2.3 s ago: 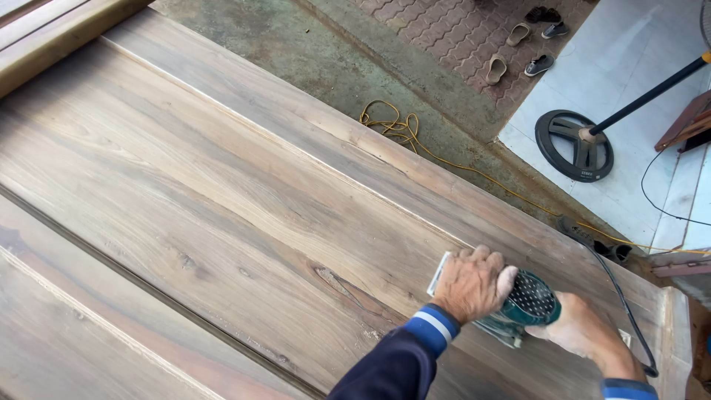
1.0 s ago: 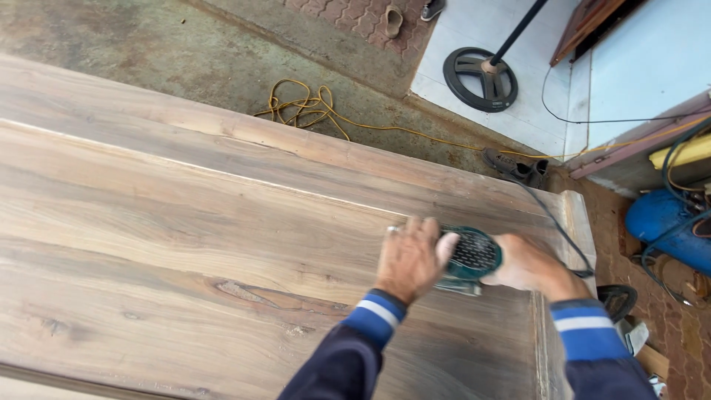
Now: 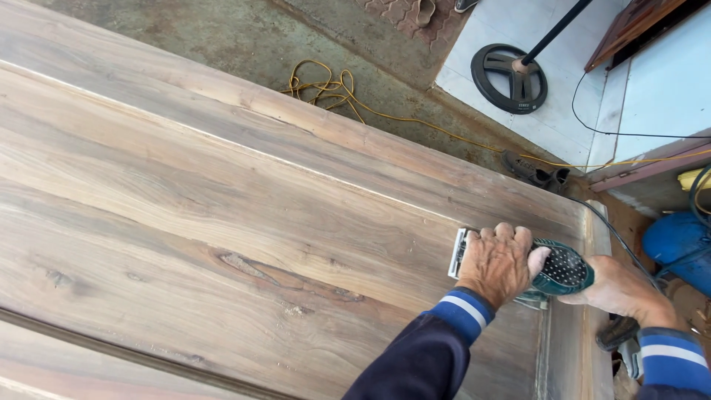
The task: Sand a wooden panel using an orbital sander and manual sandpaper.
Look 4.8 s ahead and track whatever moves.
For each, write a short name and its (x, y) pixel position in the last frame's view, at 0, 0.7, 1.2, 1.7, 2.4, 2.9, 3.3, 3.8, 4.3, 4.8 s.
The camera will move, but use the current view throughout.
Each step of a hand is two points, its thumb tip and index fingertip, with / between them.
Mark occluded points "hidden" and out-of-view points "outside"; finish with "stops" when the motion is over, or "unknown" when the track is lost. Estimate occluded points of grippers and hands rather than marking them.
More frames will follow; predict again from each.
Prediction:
teal corded orbital sander: (542, 271) (441, 366) (238, 346) outside outside outside outside outside outside outside
left hand: (549, 251)/(518, 243) (426, 363)/(406, 341) (201, 318)/(209, 298) outside/(147, 386) outside outside outside outside outside outside
right hand: (560, 301)/(572, 284) outside/(478, 374) (243, 384)/(273, 331) outside outside outside outside outside outside outside

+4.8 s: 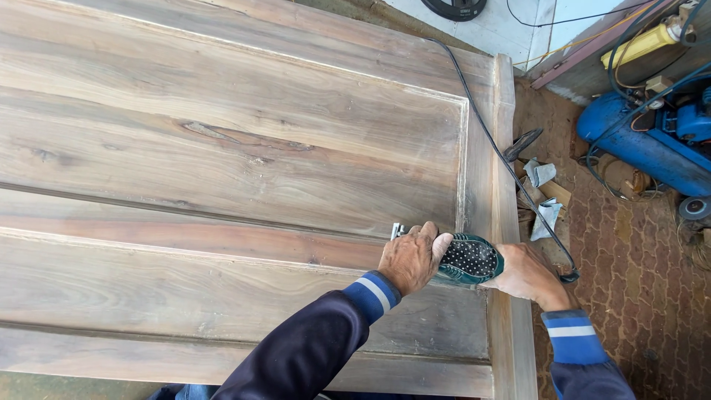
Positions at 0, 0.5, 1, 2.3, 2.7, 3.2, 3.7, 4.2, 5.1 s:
teal corded orbital sander: (460, 259) (456, 258) (338, 231) outside outside outside outside outside outside
left hand: (450, 237)/(431, 240) (443, 232)/(426, 237) (288, 200)/(289, 210) outside outside outside outside outside outside
right hand: (477, 287)/(487, 265) (470, 281)/(481, 261) (370, 251)/(380, 219) (32, 250)/(59, 217) (13, 246)/(38, 203) outside outside outside outside

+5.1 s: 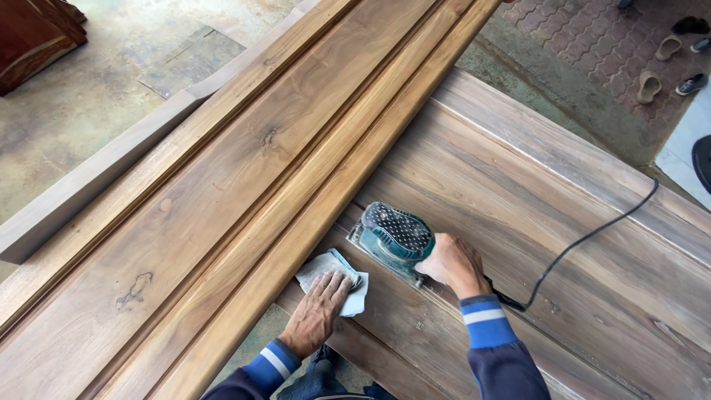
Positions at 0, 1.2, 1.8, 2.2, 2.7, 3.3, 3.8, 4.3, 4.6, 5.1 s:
teal corded orbital sander: (394, 241) (439, 260) (442, 261) (528, 322) (531, 337) (411, 247) (410, 248) (557, 373) outside outside
bunch of pale blue-gray sandpaper sheets: (334, 281) (452, 228) (452, 230) (553, 300) (548, 313) (419, 217) (418, 219) (578, 349) outside outside
left hand: (329, 305)/(347, 276) (429, 233)/(443, 216) (433, 235)/(445, 219) (532, 304)/(532, 286) (534, 318)/(536, 299) (403, 225)/(409, 209) (403, 227)/(410, 207) (552, 350)/(562, 329) outside outside
right hand: (417, 270)/(430, 252) (451, 282)/(467, 256) (451, 280)/(468, 246) (527, 347)/(547, 315) (530, 360)/(547, 332) (420, 271)/(435, 251) (419, 268)/(435, 237) (562, 396)/(569, 362) outside outside

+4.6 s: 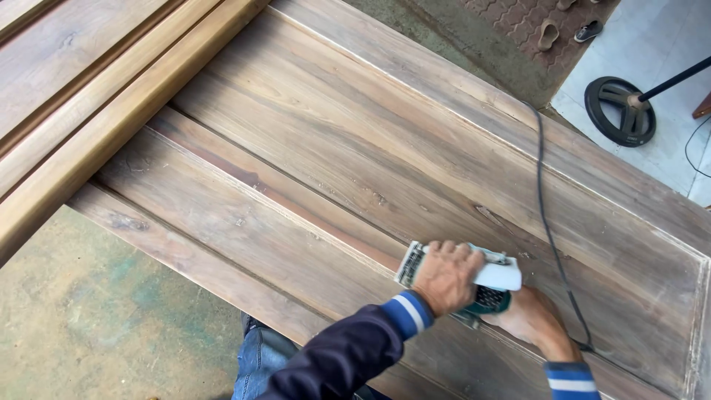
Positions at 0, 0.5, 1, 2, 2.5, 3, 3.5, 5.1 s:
teal corded orbital sander: (475, 298) (579, 342) (554, 318) (427, 294) (446, 323) (394, 279) (280, 231) (375, 306)
bunch of pale blue-gray sandpaper sheets: (494, 270) (612, 323) (584, 298) (431, 264) (466, 305) (405, 252) (279, 192) (385, 273)
left hand: (474, 279)/(473, 259) (597, 327)/(595, 308) (567, 307)/(570, 285) (411, 273)/(415, 257) (454, 320)/(455, 296) (387, 263)/(392, 240) (262, 204)/(264, 187) (363, 282)/(370, 263)
right hand: (477, 319)/(488, 295) (588, 362)/(601, 329) (555, 338)/(569, 298) (439, 320)/(450, 292) (462, 341)/(471, 289) (405, 303)/(419, 257) (298, 252)/(312, 218) (379, 330)/(396, 291)

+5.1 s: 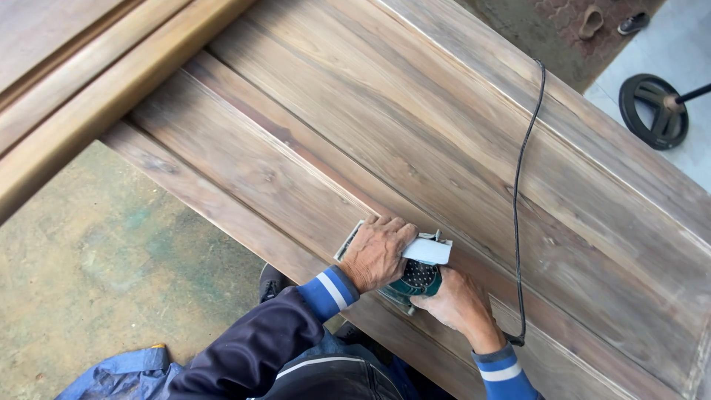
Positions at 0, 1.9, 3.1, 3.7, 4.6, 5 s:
teal corded orbital sander: (410, 279) (394, 233) (323, 197) (518, 344) (571, 389) outside
bunch of pale blue-gray sandpaper sheets: (425, 248) (404, 199) (331, 164) (528, 312) (586, 364) outside
left hand: (403, 255)/(412, 236) (384, 208)/(392, 194) (313, 159)/(326, 152) (502, 308)/(516, 301) (562, 359)/(588, 355) outside
right hand: (411, 302)/(429, 268) (400, 252)/(410, 224) (342, 226)/(351, 227) (526, 367)/(541, 357) outside outside

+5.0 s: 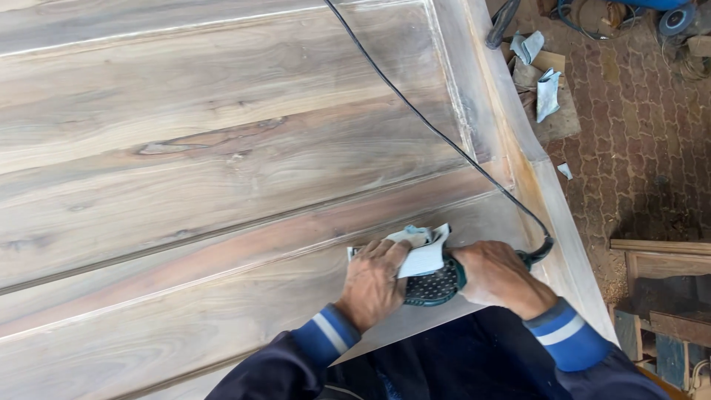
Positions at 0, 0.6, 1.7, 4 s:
teal corded orbital sander: (425, 282) (519, 251) (385, 280) (240, 367)
bunch of pale blue-gray sandpaper sheets: (417, 251) (509, 218) (360, 254) (224, 324)
left hand: (398, 276)/(407, 245) (498, 243)/(498, 217) (346, 283)/(351, 251) (213, 348)/(210, 324)
right hand: (452, 279)/(442, 263) (555, 247)/(526, 230) (420, 270)/(411, 258) unknown

